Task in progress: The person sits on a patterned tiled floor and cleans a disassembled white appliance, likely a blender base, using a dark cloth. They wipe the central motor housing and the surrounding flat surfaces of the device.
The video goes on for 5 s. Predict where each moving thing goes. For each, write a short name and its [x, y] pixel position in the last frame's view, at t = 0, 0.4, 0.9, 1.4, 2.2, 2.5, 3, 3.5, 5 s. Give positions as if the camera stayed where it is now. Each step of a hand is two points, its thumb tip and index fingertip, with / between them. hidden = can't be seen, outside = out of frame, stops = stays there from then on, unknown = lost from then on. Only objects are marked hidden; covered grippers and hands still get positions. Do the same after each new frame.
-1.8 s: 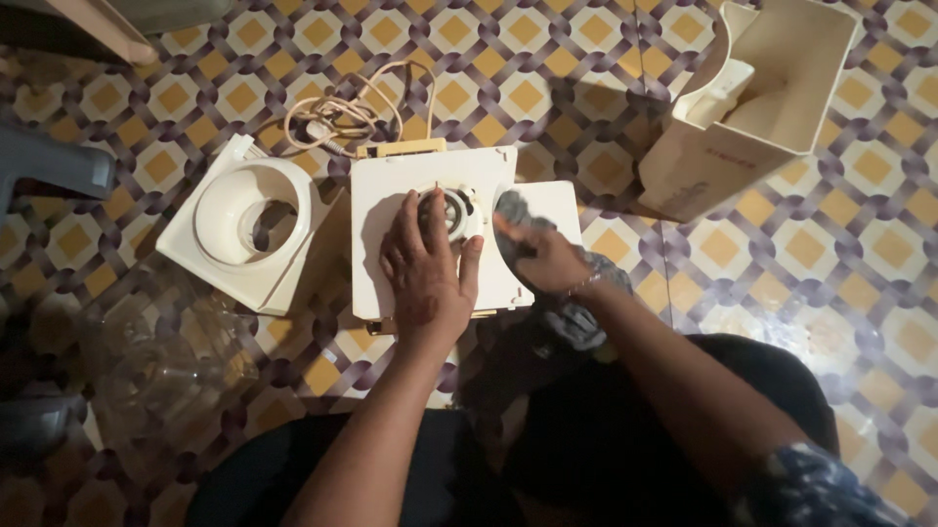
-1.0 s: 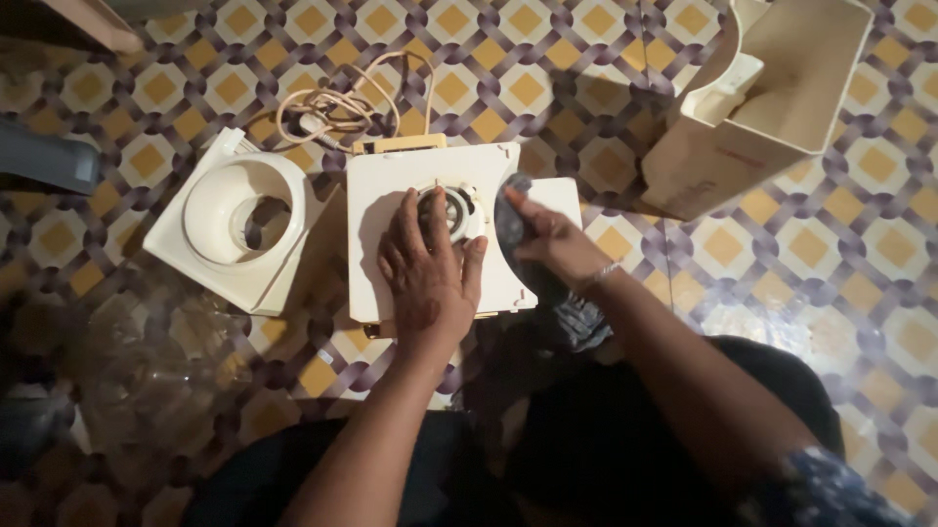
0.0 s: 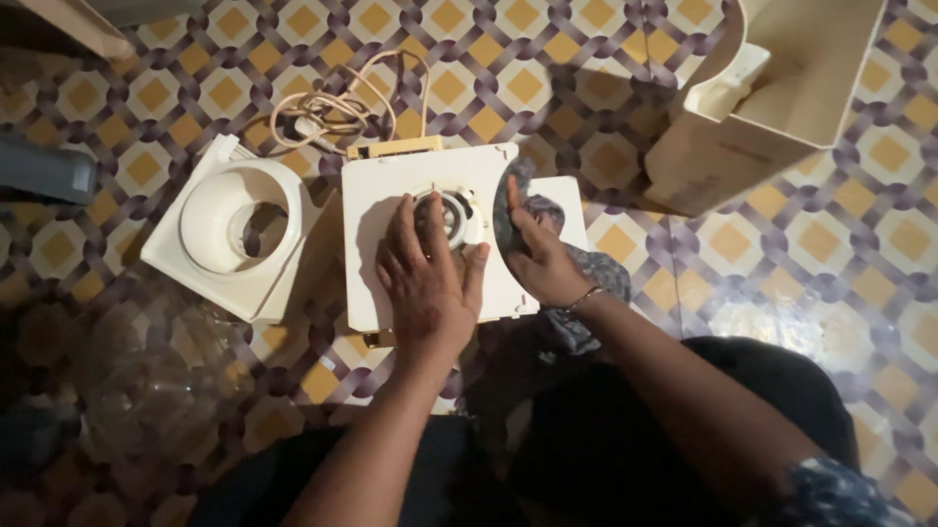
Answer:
dark grey patterned cloth: [569, 275] [564, 289] [563, 279] [573, 304] [556, 303] [590, 281] [572, 272] [577, 275] [597, 290]
left hand: [483, 245]/[429, 194] [481, 242]/[428, 194] [480, 244]/[426, 195] [482, 244]/[429, 193] [478, 246]/[425, 195] [480, 250]/[428, 192] [487, 242]/[432, 190] [482, 260]/[428, 201] [501, 267]/[445, 205]
right hand: [513, 258]/[511, 190] [511, 247]/[508, 197] [555, 243]/[546, 245] [517, 267]/[506, 251] [559, 297]/[541, 257] [524, 278]/[510, 231] [523, 203]/[534, 159] [543, 295]/[551, 236] [560, 299]/[586, 255]

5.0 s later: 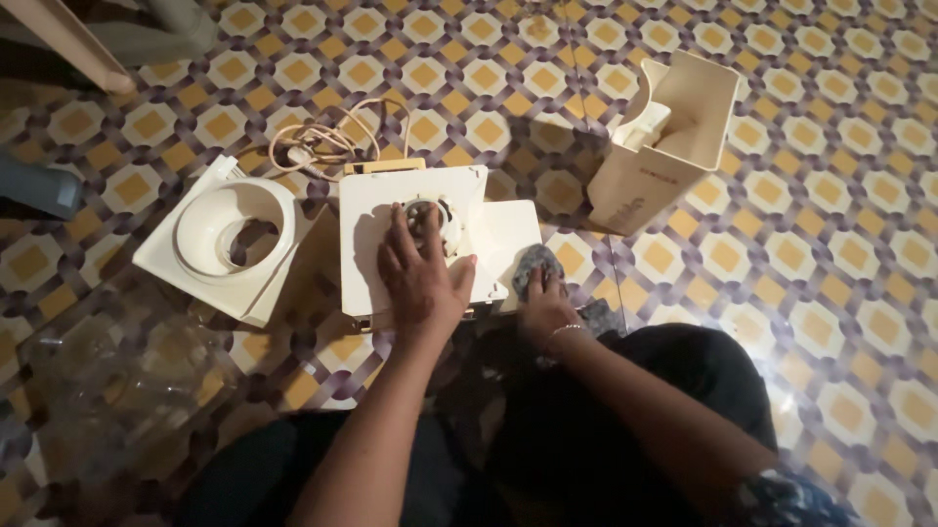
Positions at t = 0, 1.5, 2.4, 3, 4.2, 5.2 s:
dark grey patterned cloth: [551, 296] [552, 297] [548, 298] [545, 314] [525, 333] [513, 333]
right hand: [519, 304]/[540, 266] [512, 313]/[543, 263] [491, 345]/[503, 271] [488, 344]/[523, 292] [459, 364]/[480, 328] [468, 364]/[487, 329]

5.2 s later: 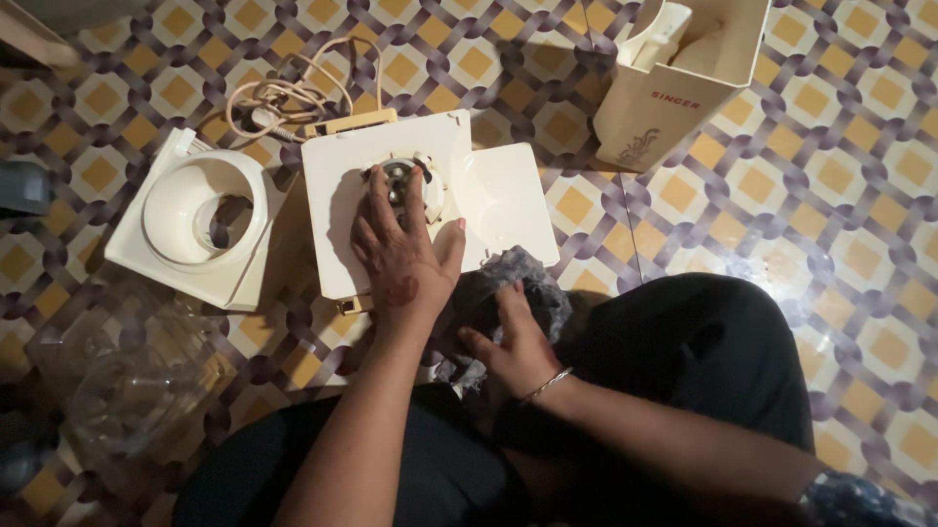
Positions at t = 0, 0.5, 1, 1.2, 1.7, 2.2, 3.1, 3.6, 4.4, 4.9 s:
dark grey patterned cloth: [513, 300] [506, 301] [501, 290] [502, 288] [500, 293] [523, 284] [508, 292] [503, 303] [524, 287] [511, 305]
right hand: [465, 337]/[484, 297] [515, 288]/[508, 267] [502, 265]/[492, 273] [506, 263]/[496, 273] [498, 263]/[490, 274] [535, 233]/[522, 230] [514, 242]/[506, 243] [501, 264]/[495, 256] [551, 236]/[556, 209] [516, 272]/[516, 266]

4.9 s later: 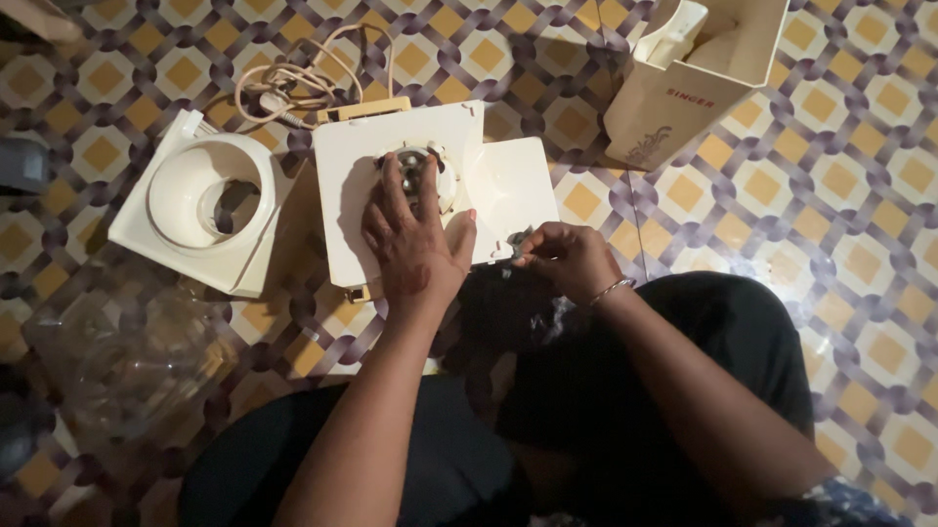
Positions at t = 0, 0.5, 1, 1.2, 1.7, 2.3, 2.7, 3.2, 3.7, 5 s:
dark grey patterned cloth: [519, 297] [522, 292] [516, 292] [514, 293] [508, 295] [508, 293] [505, 290] [499, 291] [519, 298] [542, 240]
right hand: [526, 264]/[526, 259] [523, 261]/[519, 255] [521, 263]/[517, 253] [519, 262]/[516, 255] [522, 267]/[523, 257] [523, 263]/[521, 252] [519, 267]/[519, 256] [512, 269]/[514, 257] [554, 241]/[563, 246] [541, 158]/[541, 136]

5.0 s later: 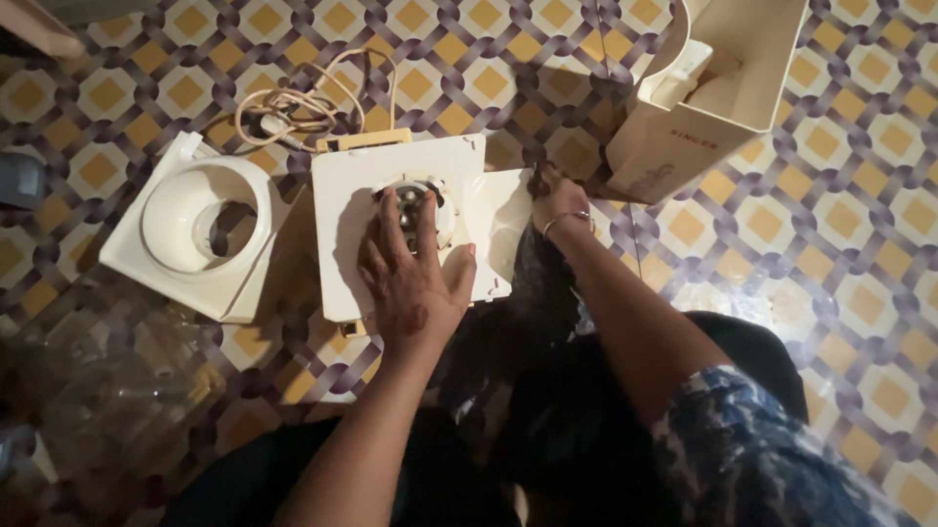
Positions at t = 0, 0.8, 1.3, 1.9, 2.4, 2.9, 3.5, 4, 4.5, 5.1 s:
dark grey patterned cloth: [542, 271] [598, 251] [541, 243] [523, 243] [525, 255] [520, 257] [515, 260] [544, 264] [528, 243] [536, 259]
left hand: [468, 251]/[426, 196] [467, 256]/[430, 201] [476, 255]/[425, 196] [474, 255]/[427, 196] [473, 250]/[399, 191] stops
right hand: [542, 188]/[542, 166] [630, 202]/[614, 201] [504, 232]/[485, 203] [539, 289]/[505, 258] [533, 294]/[517, 274] [498, 230]/[489, 201] [519, 276]/[502, 267] [535, 270]/[522, 234] [498, 230]/[492, 200] [510, 238]/[505, 204]

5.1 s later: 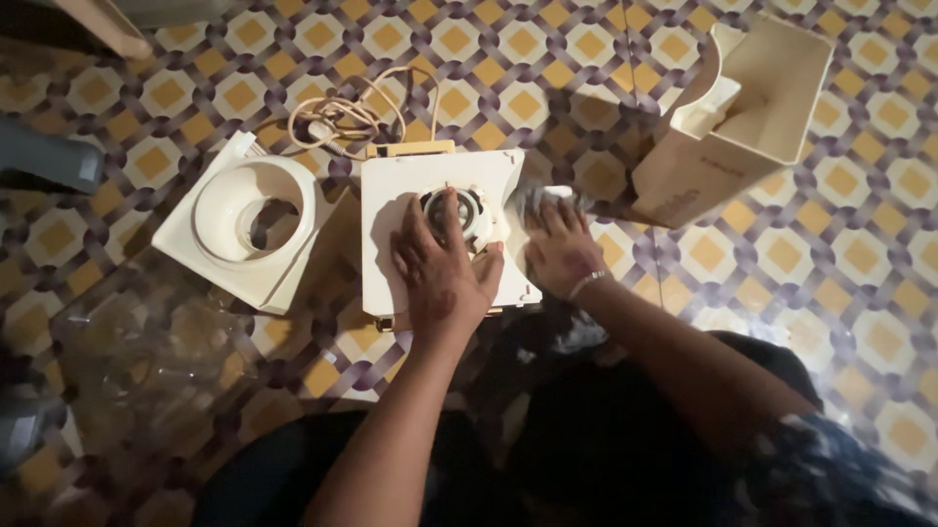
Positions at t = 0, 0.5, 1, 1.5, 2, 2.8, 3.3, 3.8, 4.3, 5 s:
dark grey patterned cloth: [554, 271] [546, 282] [545, 282] [556, 295] [574, 317] [595, 309] [564, 323] [560, 334] [594, 285] [598, 279]
right hand: [530, 249]/[528, 217] [538, 308]/[527, 274] [518, 211]/[522, 179] [548, 213]/[568, 181] [557, 303]/[584, 291] [537, 225]/[572, 182] [552, 311]/[587, 257] [560, 318]/[585, 281] [540, 217]/[566, 188] [527, 294]/[535, 249]

